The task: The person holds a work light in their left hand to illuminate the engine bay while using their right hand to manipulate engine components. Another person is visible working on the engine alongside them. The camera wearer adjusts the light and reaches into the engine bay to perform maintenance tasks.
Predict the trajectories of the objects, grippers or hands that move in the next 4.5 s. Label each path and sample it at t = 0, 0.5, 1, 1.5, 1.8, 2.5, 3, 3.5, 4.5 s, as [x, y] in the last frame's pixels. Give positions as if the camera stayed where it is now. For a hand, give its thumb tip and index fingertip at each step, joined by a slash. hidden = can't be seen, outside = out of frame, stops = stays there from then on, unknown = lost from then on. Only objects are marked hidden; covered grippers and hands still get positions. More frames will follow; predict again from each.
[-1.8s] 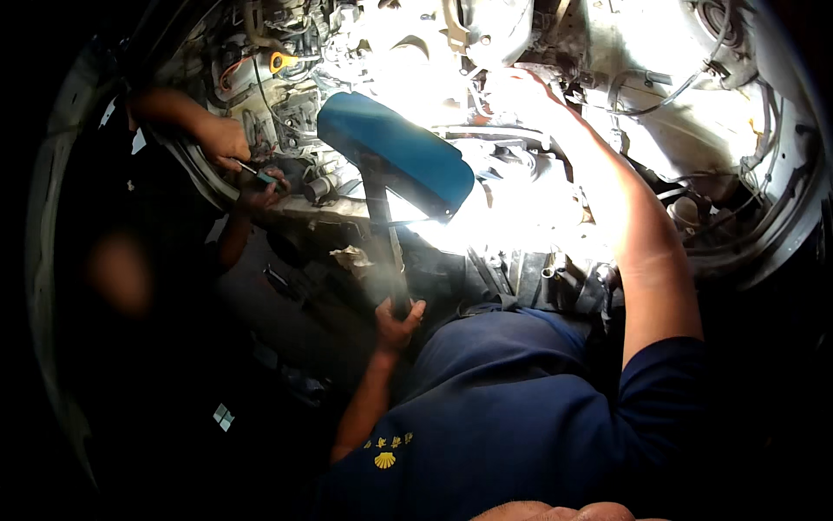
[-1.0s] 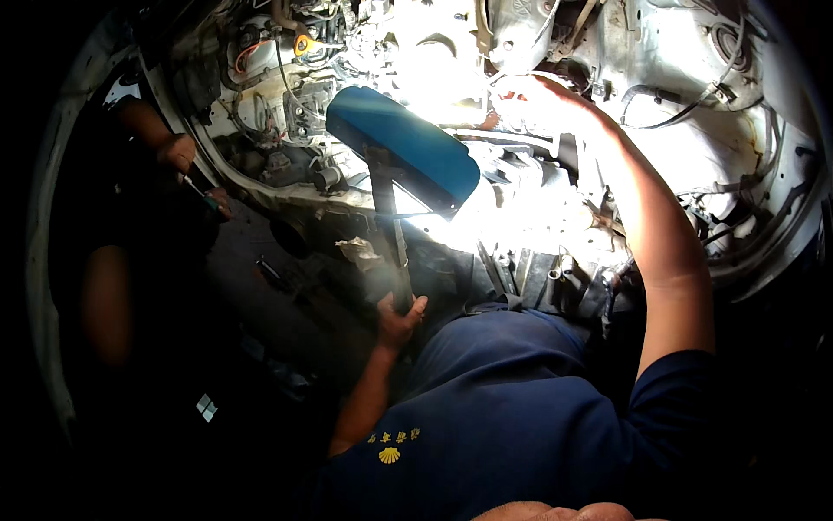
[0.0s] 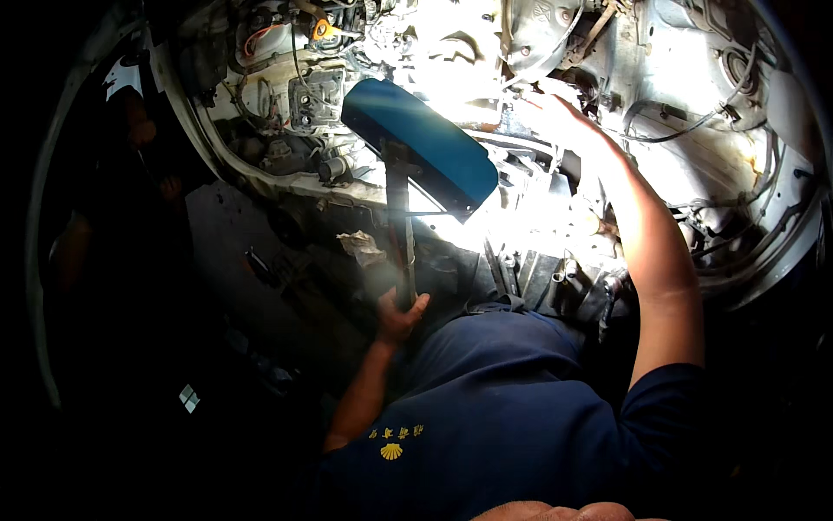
blue work light on a metal pole: [416, 154] [421, 149] [420, 155] [402, 151] [408, 154] [420, 178] [410, 175] [414, 163] [415, 179]
right hand: [522, 114]/[518, 114] [523, 136]/[516, 139] [517, 151]/[503, 151] [481, 163]/[470, 167] [509, 155]/[508, 157] [522, 150]/[529, 152] [523, 152]/[524, 150] [529, 148]/[539, 150] [532, 154]/[541, 148]

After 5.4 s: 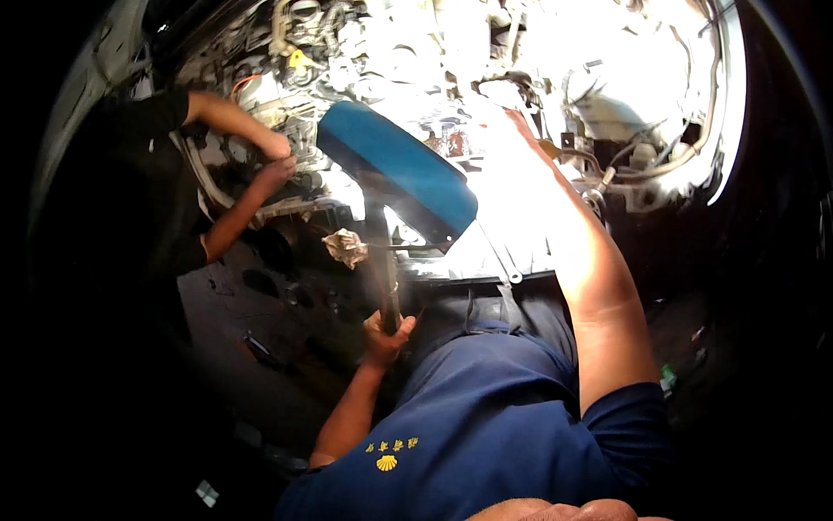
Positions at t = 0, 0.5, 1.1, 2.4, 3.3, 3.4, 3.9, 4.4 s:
blue work light on a metal pole: [394, 180] [371, 119] [377, 179] [329, 110] [339, 160] [341, 162] [352, 174] [356, 185]
left hand: [412, 315]/[402, 323] [421, 307]/[412, 314] [441, 358]/[432, 365] [431, 293]/[421, 299] [441, 302]/[432, 307] [441, 303]/[432, 307] [453, 309]/[440, 311] [451, 315]/[447, 325]
right hand: [485, 118]/[491, 117] [464, 132]/[467, 129] [452, 139]/[454, 136] [454, 92]/[449, 97] [446, 88]/[444, 93] stops

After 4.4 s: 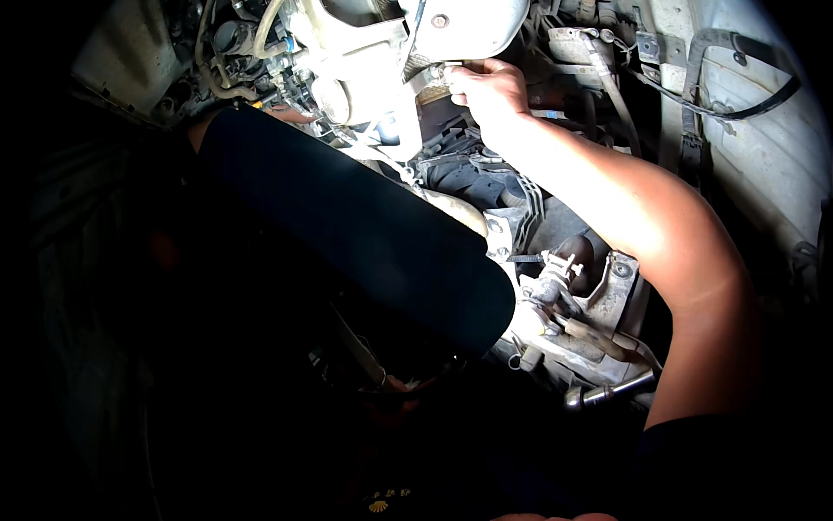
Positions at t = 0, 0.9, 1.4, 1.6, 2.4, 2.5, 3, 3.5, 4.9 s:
blue work light on a metal pole: [349, 241] [356, 245] [362, 247] [367, 248] [370, 245] [371, 242] [399, 244] [382, 255] [379, 245]
left hand: [415, 390]/[408, 398] [419, 397]/[411, 392] [421, 395]/[411, 403] [424, 395]/[412, 399] [425, 396]/[412, 398] [425, 395]/[413, 397] [439, 401]/[422, 393] [434, 409]/[419, 407] [431, 398]/[416, 397]
right hand: [444, 69]/[447, 69] [452, 65]/[448, 56] [447, 77]/[444, 64] [447, 78]/[446, 62] [441, 87]/[440, 79] [445, 83]/[445, 77] [470, 70]/[465, 68] [452, 73]/[454, 74] [441, 80]/[449, 74]

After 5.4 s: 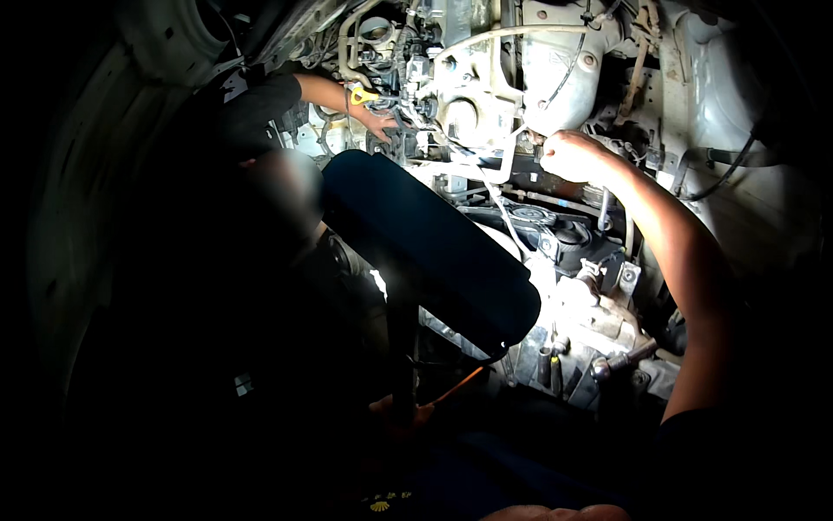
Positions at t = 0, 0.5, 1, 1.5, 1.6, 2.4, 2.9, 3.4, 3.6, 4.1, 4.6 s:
blue work light on a metal pole: [427, 260] [414, 271] [421, 234] [337, 208] [326, 205] [344, 160] [331, 141] [320, 150] [322, 148] [408, 103] [417, 117]
left hand: [431, 405]/[418, 409] [421, 405]/[410, 407] [421, 371]/[419, 368] [394, 357]/[388, 357] [391, 358]/[391, 354] [399, 341]/[401, 330] [397, 319]/[401, 309] [390, 315]/[394, 307] [389, 314]/[392, 307] [420, 292]/[423, 287] [423, 276]/[426, 268]
right hand: [546, 162]/[558, 166] [592, 180]/[608, 199] [581, 424]/[569, 435] [455, 398]/[469, 388] [437, 388]/[447, 376] [386, 333]/[408, 334] [593, 373]/[600, 368] [630, 392]/[639, 391] [608, 388]/[616, 386] [610, 367]/[616, 362] [602, 294]/[602, 290]

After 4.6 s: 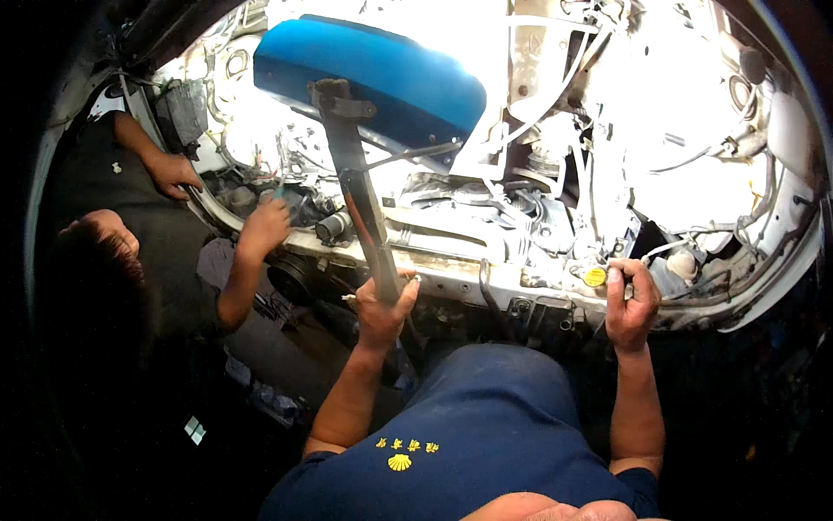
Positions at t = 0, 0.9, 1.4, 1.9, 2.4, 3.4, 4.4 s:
blue work light on a metal pole: [367, 99] [324, 192] [283, 184] [310, 162] [356, 164] [357, 157] [354, 164]
left hand: [413, 285]/[412, 275] [414, 363]/[412, 353] [410, 369]/[405, 361] [416, 373]/[409, 370] [420, 366]/[414, 364] [421, 356]/[416, 356] [419, 355]/[414, 355]
right hand: [617, 270]/[615, 266] [437, 376]/[438, 352] [408, 390]/[414, 373] [458, 330]/[460, 303] [565, 160]/[565, 157] [533, 133]/[523, 122] [540, 152]/[540, 140]

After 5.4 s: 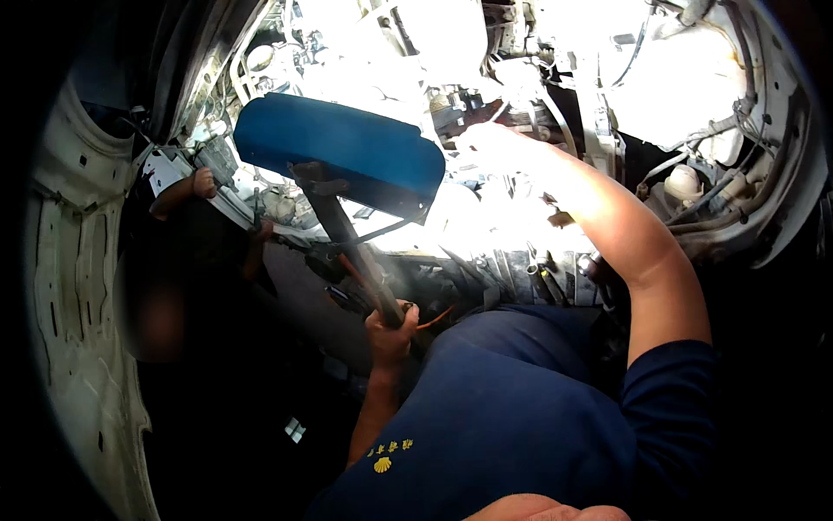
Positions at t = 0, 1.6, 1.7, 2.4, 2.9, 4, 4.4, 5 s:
blue work light on a metal pole: [338, 162] [337, 165] [337, 169] [319, 196] [336, 197] [310, 199] [319, 201] [412, 210]
left hand: [414, 309]/[410, 309] [415, 311]/[412, 312] [415, 313]/[412, 314] [418, 325]/[415, 325] [422, 329]/[416, 318] [412, 311]/[411, 307] [416, 318]/[416, 314] [444, 330]/[441, 326]
right hand: [465, 165]/[471, 156] [526, 90]/[534, 85] [539, 80]/[548, 74] [427, 341]/[428, 317] [418, 325]/[425, 317] [520, 454]/[514, 443] [522, 453]/[507, 443] [537, 433]/[523, 417]

